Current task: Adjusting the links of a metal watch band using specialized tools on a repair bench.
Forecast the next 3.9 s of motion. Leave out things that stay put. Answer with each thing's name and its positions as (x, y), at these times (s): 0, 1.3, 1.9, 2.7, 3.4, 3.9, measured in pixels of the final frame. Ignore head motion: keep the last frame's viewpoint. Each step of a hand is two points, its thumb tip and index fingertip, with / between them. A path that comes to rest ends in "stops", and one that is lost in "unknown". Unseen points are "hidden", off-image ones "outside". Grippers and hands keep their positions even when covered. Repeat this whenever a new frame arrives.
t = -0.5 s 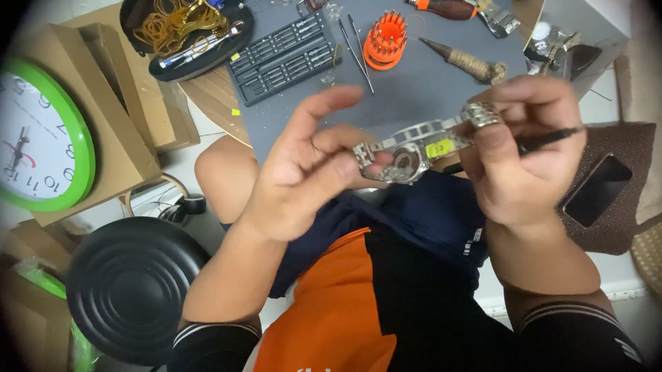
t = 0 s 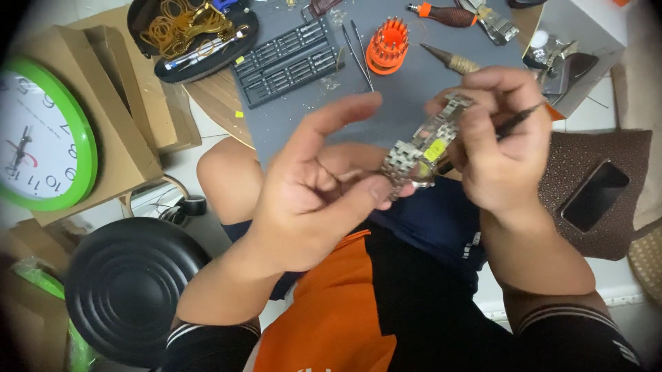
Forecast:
silver metal link watch: (422, 151) (525, 170) (596, 183) (479, 134) (449, 150) (462, 140)
slim black spring bar tool: (507, 126) outside outside outside outside hidden
left hand: (381, 190)/(373, 101) (403, 192)/(417, 98) (425, 227)/(490, 161) (421, 158)/(451, 114) (427, 182)/(443, 152) (386, 166)/(445, 86)
right hand: (470, 110)/(475, 82) (648, 115)/outside (649, 186)/outside (531, 118)/outside (476, 148)/(563, 71) unknown

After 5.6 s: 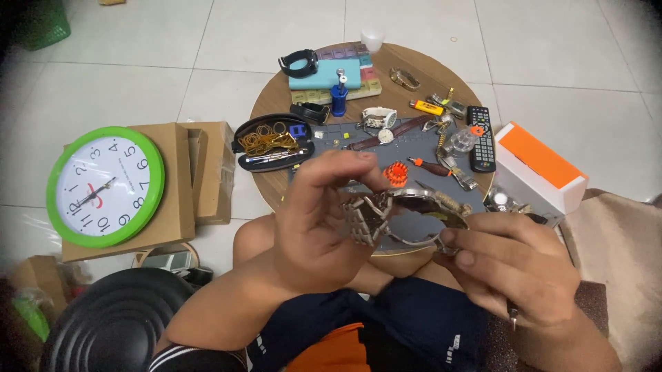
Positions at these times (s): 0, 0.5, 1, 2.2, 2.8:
silver metal link watch: (403, 212) (396, 211) (366, 203) (384, 240) (388, 240)
slim black spring bar tool: (512, 308) (509, 324) (491, 221) (505, 278) (506, 284)
left hand: (387, 214)/(364, 162) (383, 207)/(378, 165) (359, 174)/(386, 172) (386, 207)/(416, 217) (387, 211)/(413, 215)
right hand: (441, 262)/(461, 260) (436, 274)/(453, 275) (489, 244)/(483, 216) (450, 265)/(460, 249) (432, 266)/(444, 250)

